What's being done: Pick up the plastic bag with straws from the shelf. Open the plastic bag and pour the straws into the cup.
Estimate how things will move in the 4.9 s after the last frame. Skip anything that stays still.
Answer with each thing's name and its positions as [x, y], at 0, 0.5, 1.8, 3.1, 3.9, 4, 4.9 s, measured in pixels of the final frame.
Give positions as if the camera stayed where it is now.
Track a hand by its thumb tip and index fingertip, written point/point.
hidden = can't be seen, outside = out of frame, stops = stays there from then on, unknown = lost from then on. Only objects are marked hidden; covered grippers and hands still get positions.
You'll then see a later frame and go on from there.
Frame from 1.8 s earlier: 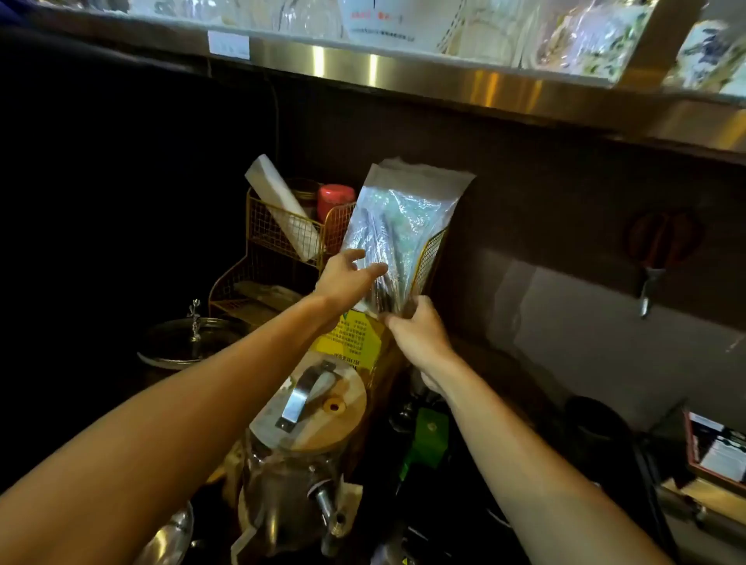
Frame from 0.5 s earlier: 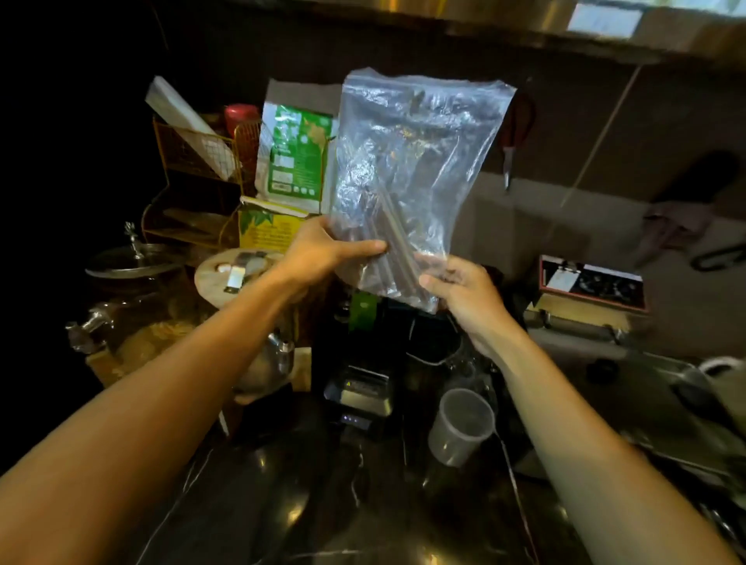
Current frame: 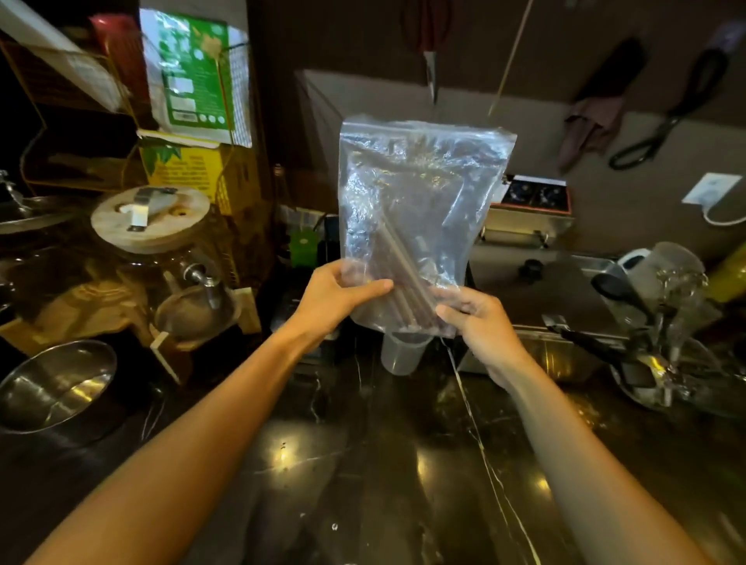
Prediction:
clear plastic zip bag: [415, 224] [419, 325] [439, 395] [440, 402] stops
bunch of wrapped brown straws: [399, 274] [409, 365] [431, 407] [436, 423] stops
left hand: [385, 290]/[380, 277] [404, 389]/[398, 363] [409, 355]/[414, 348] [435, 366]/[444, 365] [425, 372]/[428, 383] [415, 367]/[418, 379] [404, 355]/[396, 363]
right hand: [441, 307]/[429, 288] [455, 387]/[448, 371] [484, 370]/[498, 374] [443, 363]/[436, 375] [443, 375]/[447, 392] [447, 384]/[453, 397] [491, 375]/[497, 397]

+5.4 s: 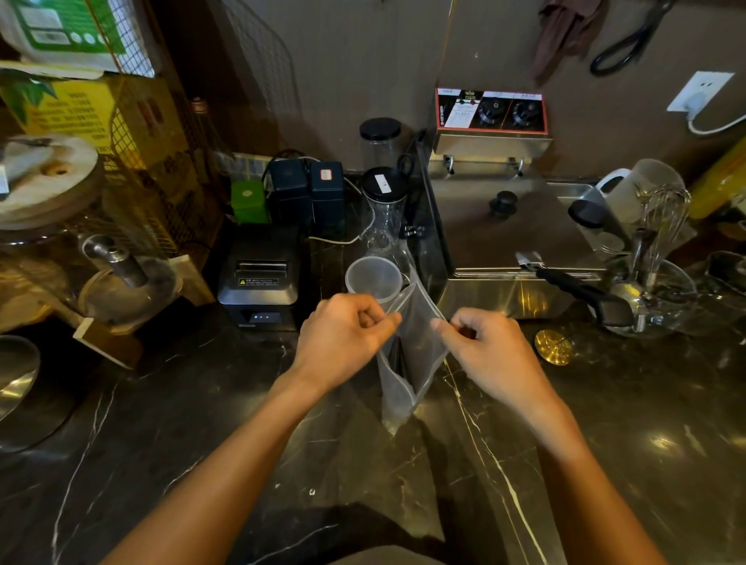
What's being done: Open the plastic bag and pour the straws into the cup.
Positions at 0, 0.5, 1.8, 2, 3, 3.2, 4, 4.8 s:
clear plastic zip bag: [409, 350] [407, 360] [403, 331] [395, 319] [427, 231] [430, 219] [416, 211] [403, 185]
bunch of wrapped brown straws: [400, 361] [405, 388] [402, 354] [398, 345] [458, 235] [463, 221] [431, 220] [372, 261]
left hand: [399, 314]/[388, 331] [351, 309]/[347, 313] [401, 294]/[411, 298] [381, 256]/[391, 257] [327, 237]/[336, 229] [333, 236]/[341, 228] [329, 254]/[338, 257] [332, 261]/[340, 266]
right hand: [433, 320]/[449, 351] [472, 315]/[477, 344] [435, 371]/[430, 358] [444, 363]/[436, 357] [518, 222]/[514, 220] [524, 204]/[519, 206] [488, 167]/[483, 157] [463, 119]/[457, 122]

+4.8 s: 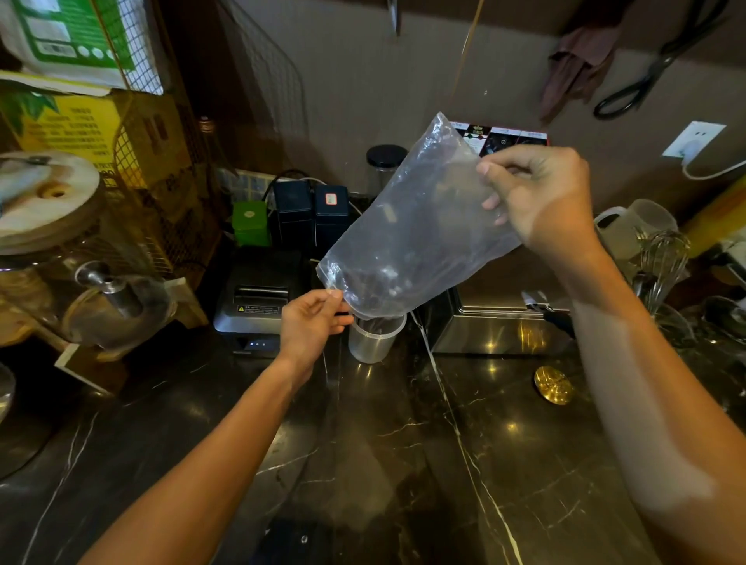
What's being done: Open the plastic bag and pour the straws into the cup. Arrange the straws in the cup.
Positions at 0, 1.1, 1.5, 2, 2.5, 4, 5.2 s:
clear plastic zip bag: [417, 224] [398, 212] [390, 206] [377, 201] [385, 162] [475, 439] [477, 435]
left hand: [338, 294]/[345, 298] [325, 293]/[333, 299] [325, 295]/[335, 303] [322, 301]/[333, 306] [319, 277]/[330, 284] [430, 426]/[409, 382] [358, 320]/[336, 302]
right hand: [483, 165]/[477, 168] [483, 178]/[482, 186] [472, 157]/[466, 164] [463, 148]/[450, 155] [503, 106]/[487, 109] [559, 450]/[553, 456] [394, 328]/[401, 314]

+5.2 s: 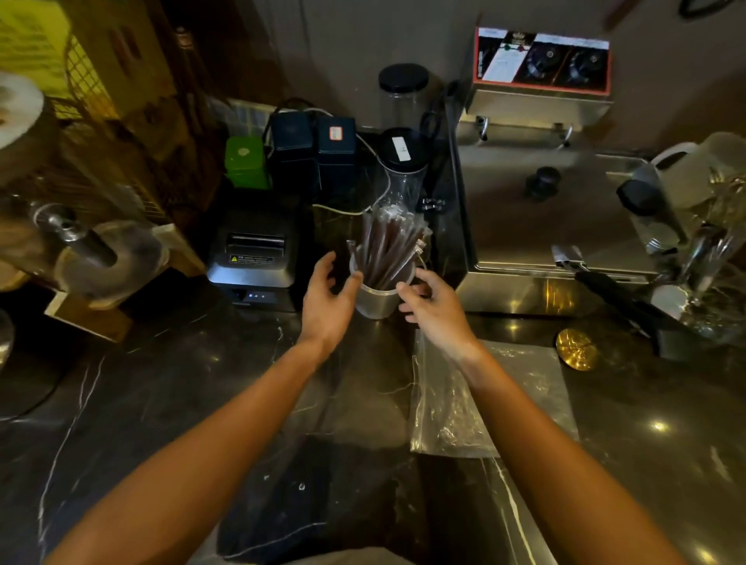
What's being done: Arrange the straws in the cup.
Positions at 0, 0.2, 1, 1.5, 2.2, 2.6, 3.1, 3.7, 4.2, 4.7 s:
bunch of wrapped brown straws: [386, 249] [386, 251] [388, 307] [388, 305] [390, 306] [393, 307] [384, 307] [387, 305] [385, 313] [382, 328]
translucent plastic cup: [379, 294] [378, 295] [380, 349] stops
single wrapped brown straw: hidden hidden hidden hidden hidden hidden hidden [412, 305] [425, 275] [408, 296]
left hand: [359, 275]/[337, 254] [361, 275]/[359, 255] [367, 327]/[354, 303] [398, 321]/[378, 290] [379, 310]/[378, 293] [388, 313]/[385, 297] [386, 309]/[378, 291] [389, 307]/[369, 277] [370, 307]/[371, 276] [403, 298]/[411, 280]
right hand: [399, 284]/[409, 269] [401, 281]/[404, 269] [406, 330]/[405, 314] [401, 300]/[404, 309] [404, 293]/[416, 308] [413, 294]/[411, 301] [394, 293]/[397, 303] [414, 283]/[421, 299] [462, 224]/[457, 236] [428, 270]/[421, 276]

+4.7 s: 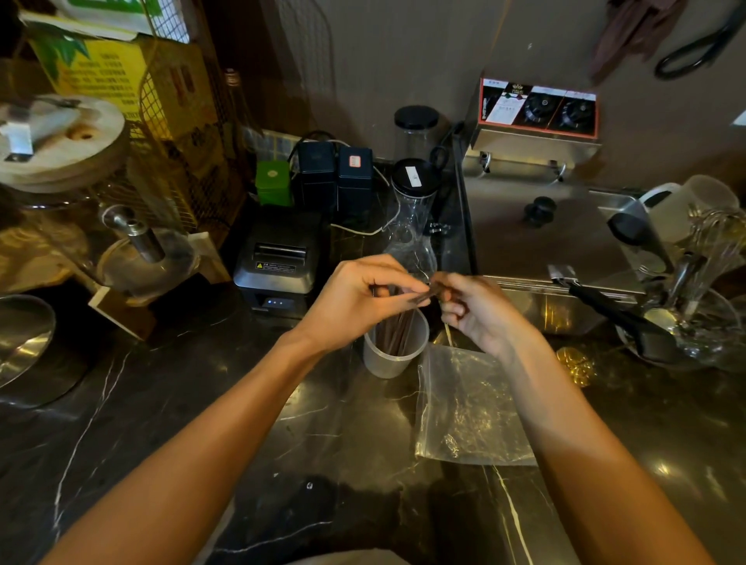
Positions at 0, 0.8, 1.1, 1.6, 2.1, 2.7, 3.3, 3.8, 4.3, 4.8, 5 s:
bunch of wrapped brown straws: [397, 323] [400, 309] [401, 311] [399, 312] [403, 312] [400, 312] [401, 311] [400, 313] [399, 315] [398, 273] [398, 261]
translucent plastic cup: [394, 350] [394, 350] [394, 350] [394, 350] [394, 350] [394, 350] [394, 350] [394, 350] [394, 352] [394, 311] [395, 303]
left hand: [417, 296]/[424, 281] [394, 307]/[391, 312] [388, 315]/[381, 315] [399, 316]/[383, 297] [391, 305]/[385, 312] [390, 326]/[386, 311] [390, 331]/[386, 303] [377, 307]/[371, 315] [375, 324]/[377, 321] [374, 276]/[376, 276] [374, 271]/[374, 270]
right hand: [437, 278]/[430, 283] [410, 316]/[415, 327] [413, 315]/[419, 317] [410, 304]/[417, 291] [406, 302]/[403, 299] [410, 316]/[413, 313] [413, 319]/[415, 319] [415, 319]/[414, 325] [423, 325]/[417, 323] [427, 281]/[420, 282] [428, 276]/[424, 271]

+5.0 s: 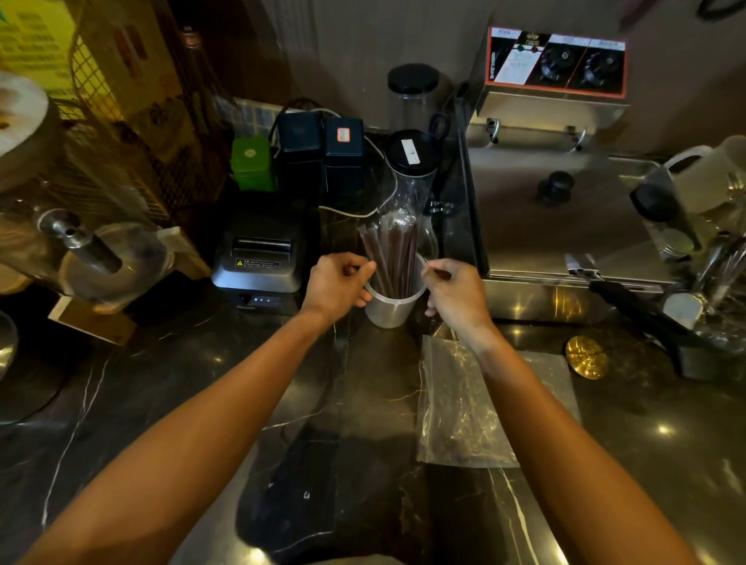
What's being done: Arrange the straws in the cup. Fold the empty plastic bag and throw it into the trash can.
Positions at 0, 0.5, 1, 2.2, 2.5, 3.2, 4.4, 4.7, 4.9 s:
clear plastic zip bag: [492, 405] [492, 405] [502, 407] [505, 380] [472, 382] [452, 430] [473, 433] [456, 446] [458, 470]
left hand: [367, 265]/[368, 263] [363, 267]/[358, 271] [435, 384]/[408, 368] [466, 353]/[448, 346] [447, 376]/[432, 392] [424, 390]/[421, 406] [433, 393]/[440, 385] [445, 393]/[459, 390] [461, 408]/[481, 402]
right hand: [428, 268]/[424, 262] [429, 286]/[431, 280] [419, 449]/[436, 400] [548, 431]/[531, 424] [528, 434]/[512, 445] [522, 451]/[505, 450] [535, 454]/[540, 454] [515, 479]/[511, 477] [500, 477]/[494, 480]

